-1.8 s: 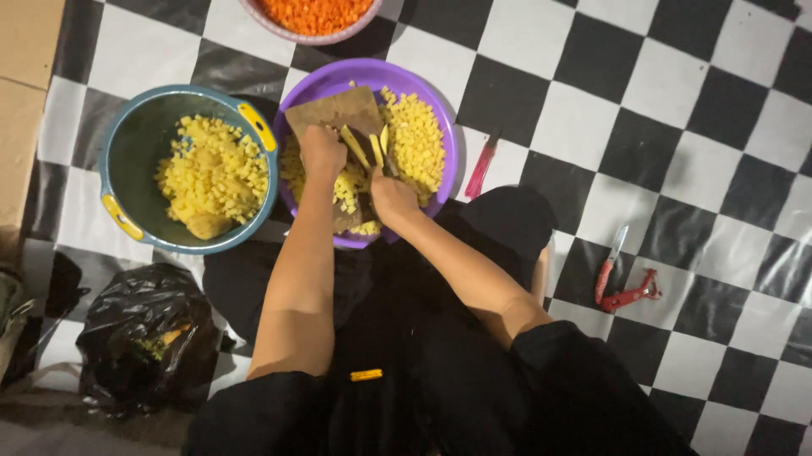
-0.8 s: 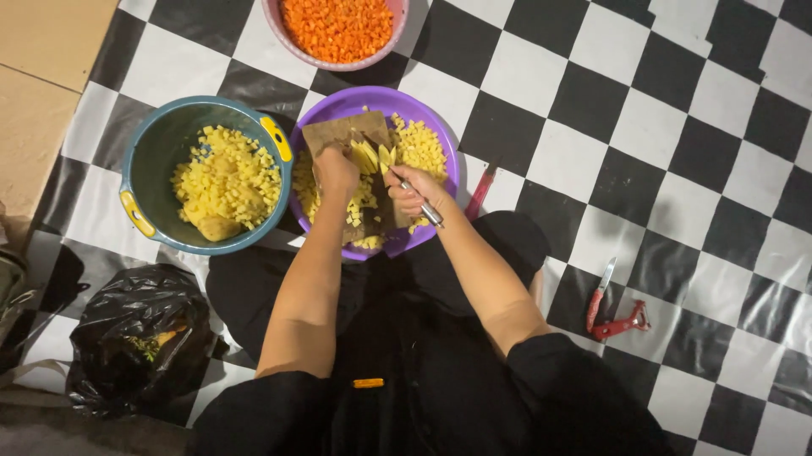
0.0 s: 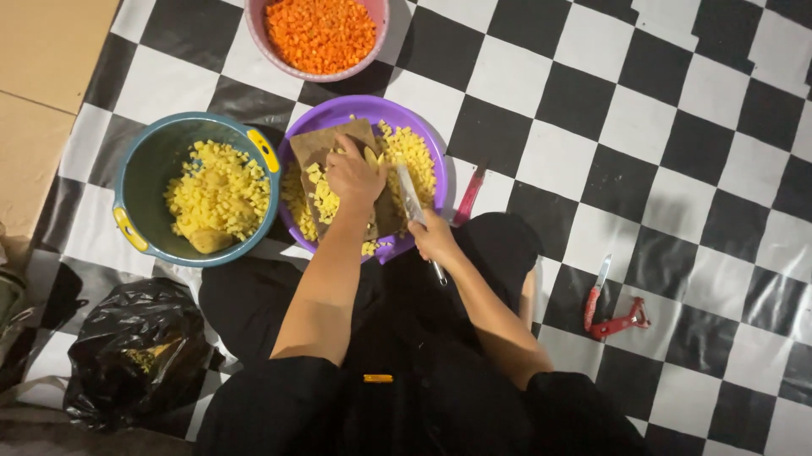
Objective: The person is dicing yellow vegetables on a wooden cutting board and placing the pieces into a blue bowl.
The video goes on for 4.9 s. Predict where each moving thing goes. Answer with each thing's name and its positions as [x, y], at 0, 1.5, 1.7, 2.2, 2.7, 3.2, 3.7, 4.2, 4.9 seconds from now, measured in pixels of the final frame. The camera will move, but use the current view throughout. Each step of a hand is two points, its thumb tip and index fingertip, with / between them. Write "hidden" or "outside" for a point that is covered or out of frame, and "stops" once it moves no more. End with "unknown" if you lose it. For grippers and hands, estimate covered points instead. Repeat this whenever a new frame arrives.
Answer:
large steel kitchen knife: [414, 203] [383, 156] [394, 154] [389, 154] [384, 165] [381, 163] [374, 159] [376, 168] [374, 166]
left hand: [386, 164]/[336, 136] [370, 173]/[346, 148] stops
right hand: [413, 224]/[414, 227] [405, 176]/[403, 177] [411, 175]/[405, 165] [403, 178]/[405, 178] [404, 193]/[403, 191] [402, 191]/[400, 185] [390, 186]/[391, 183] [387, 198]/[396, 192] [394, 192]/[392, 190]

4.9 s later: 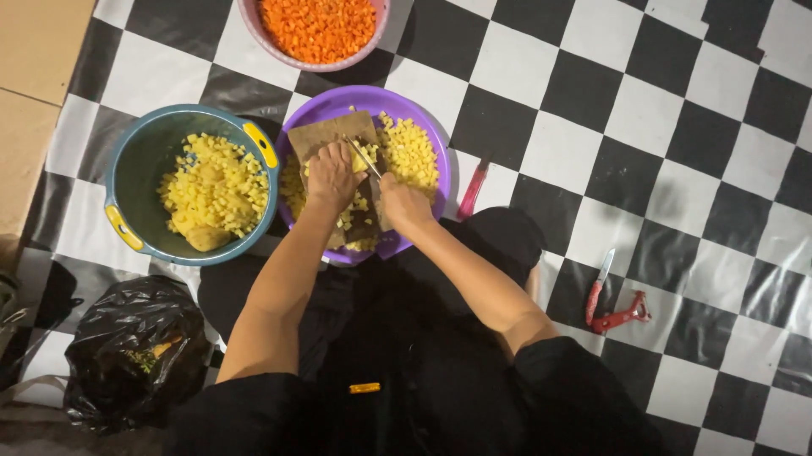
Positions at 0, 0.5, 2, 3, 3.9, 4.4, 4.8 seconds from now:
large steel kitchen knife: [370, 166] [367, 163] [366, 171] [367, 174] [370, 180] stops
left hand: [366, 176]/[338, 142] [362, 174]/[341, 146] [360, 179]/[335, 149] [346, 167]/[335, 153] [352, 186]/[334, 166] [338, 166]/[338, 168] [350, 182]/[338, 167]

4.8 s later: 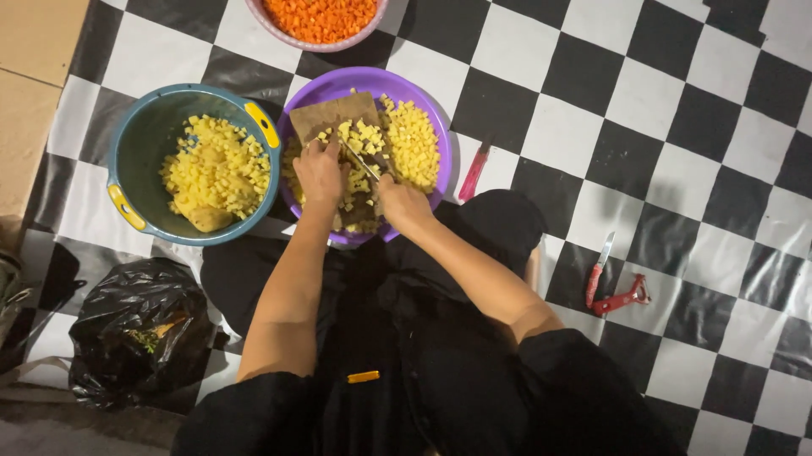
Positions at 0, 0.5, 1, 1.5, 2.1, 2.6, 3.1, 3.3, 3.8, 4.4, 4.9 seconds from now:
large steel kitchen knife: [367, 167] [376, 173] [383, 175] [382, 182] [373, 174] [370, 168] [372, 172] [372, 176] [370, 178] [369, 177] [388, 185]
bunch of cut potato pieces: [359, 141] [357, 141] [357, 144] [357, 142] [358, 140] [358, 140] [359, 142] [358, 140] [359, 141] [358, 143] [343, 143]
left hand: [349, 167]/[337, 151] [354, 162]/[341, 152] [349, 167]/[340, 164] [344, 154]/[335, 158] [344, 158]/[342, 161] [344, 153]/[341, 161] [338, 164]/[338, 166] [337, 157]/[338, 161] [339, 163]/[340, 163] [334, 155]/[327, 158] [347, 190]/[374, 164]
right hand: [388, 192]/[388, 193] [395, 195]/[395, 193] [402, 198]/[401, 198] [395, 205]/[401, 206] [392, 200]/[393, 197] [390, 187]/[390, 186] [393, 190]/[392, 185] [392, 198]/[392, 197] [393, 198]/[391, 197] [389, 196]/[392, 191] [406, 199]/[409, 194]

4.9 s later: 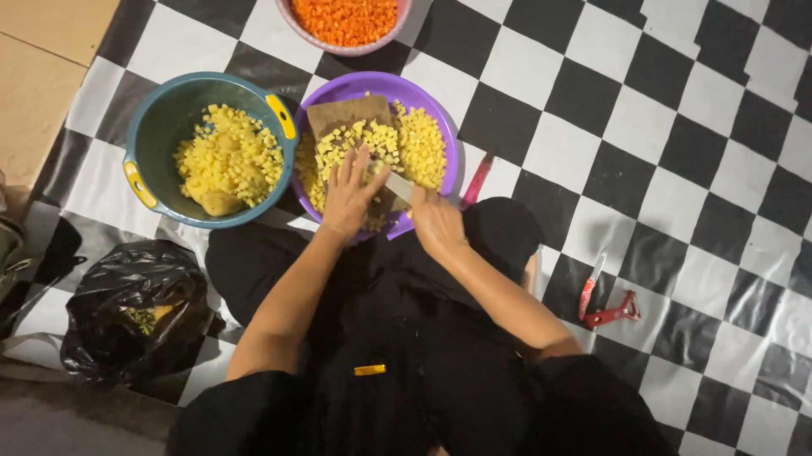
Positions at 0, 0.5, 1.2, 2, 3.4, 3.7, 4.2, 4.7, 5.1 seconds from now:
large steel kitchen knife: [402, 189] [408, 169] [317, 126] [223, 100] [398, 164] [403, 173] [393, 179] [374, 185] [369, 187]
wooden cutting board: [354, 161] [363, 168] [269, 148] [227, 152] [352, 165] [359, 159] stops
bunch of cut potato pieces: [360, 146] [361, 159] [257, 148] hidden hidden hidden hidden hidden hidden
peeled yellow potato: [219, 203] [219, 203] [219, 203] [219, 203] [219, 203] [219, 203] [211, 194] [210, 189] [204, 187]
left hand: [360, 192]/[390, 167] [317, 166]/[314, 158] [197, 155]/[221, 155] [233, 144]/[207, 138] [284, 207]/[287, 207] [260, 198]/[263, 196] [206, 198]/[186, 193] [207, 205]/[176, 193] [201, 182]/[205, 225]
right hand: [419, 203]/[421, 199] [405, 195]/[410, 192] [306, 186]/[325, 169] [242, 158]/[254, 148] [391, 192]/[398, 197] [399, 199]/[408, 205] [393, 210]/[399, 208] [384, 218]/[385, 212] [381, 220]/[383, 213]

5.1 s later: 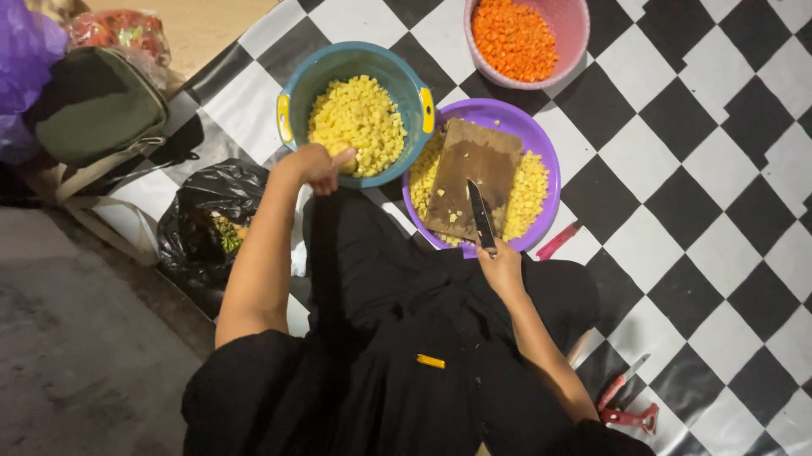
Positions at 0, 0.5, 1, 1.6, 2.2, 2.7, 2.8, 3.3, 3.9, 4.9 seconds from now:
large steel kitchen knife: [481, 219] [477, 222] [473, 226] [494, 216] [490, 215] [492, 218] [498, 218] [495, 221] [487, 215] [479, 218]
peeled yellow potato: [337, 156] [338, 152] [429, 161] [461, 193] [474, 197] [471, 198] [471, 199] [468, 198] [468, 197] [449, 198]
left hand: [350, 154]/[332, 190] [354, 155]/[342, 149] [441, 174]/[423, 147] [467, 215]/[459, 188] [471, 220]/[465, 191] [469, 217]/[463, 192] [469, 217]/[462, 194] [466, 213]/[462, 192] [458, 206]/[458, 191] [443, 192]/[439, 194]
right hand: [478, 253]/[482, 248] [472, 252]/[479, 247] [478, 247]/[479, 254] [494, 244]/[495, 247] [495, 248]/[492, 247] [499, 249]/[493, 246] [503, 254]/[499, 253] [502, 255]/[497, 254] [490, 248]/[490, 245] [483, 244]/[484, 243]

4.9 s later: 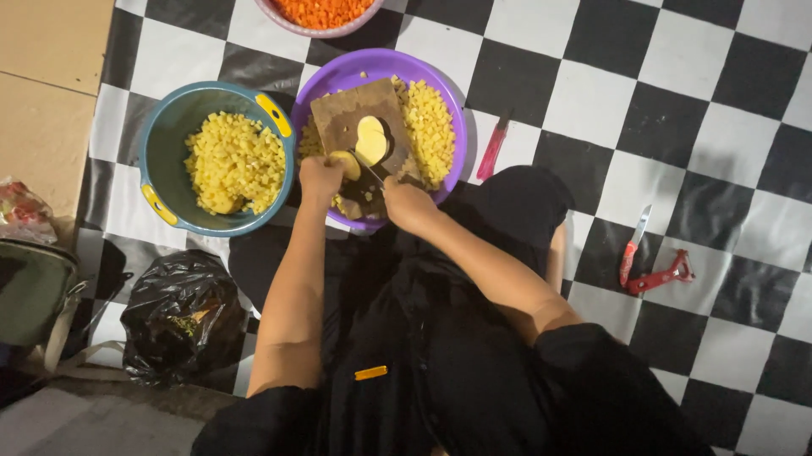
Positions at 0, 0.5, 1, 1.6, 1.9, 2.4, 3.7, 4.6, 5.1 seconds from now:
large steel kitchen knife: [373, 171] [367, 179] [370, 173] [369, 178] [371, 177] [379, 161] [365, 157] [363, 159] [355, 156]
peeled yellow potato: [343, 165] [345, 160] [351, 156] [355, 151] [326, 157] [348, 152] [352, 155] [352, 157] [347, 150]
left hand: [334, 163]/[335, 166] [343, 152]/[346, 160] [350, 151]/[354, 156] [364, 150]/[350, 143] [327, 153]/[319, 142] [355, 156]/[332, 132] [350, 156]/[343, 137] [347, 164]/[339, 141] [346, 163]/[337, 139]
right hand: [391, 193]/[395, 190] [387, 201]/[389, 202] [389, 194]/[390, 196] [376, 186]/[383, 202] [395, 204]/[394, 201] [401, 194]/[402, 186] [399, 206]/[375, 168] [399, 203]/[375, 170] [386, 197]/[364, 167]

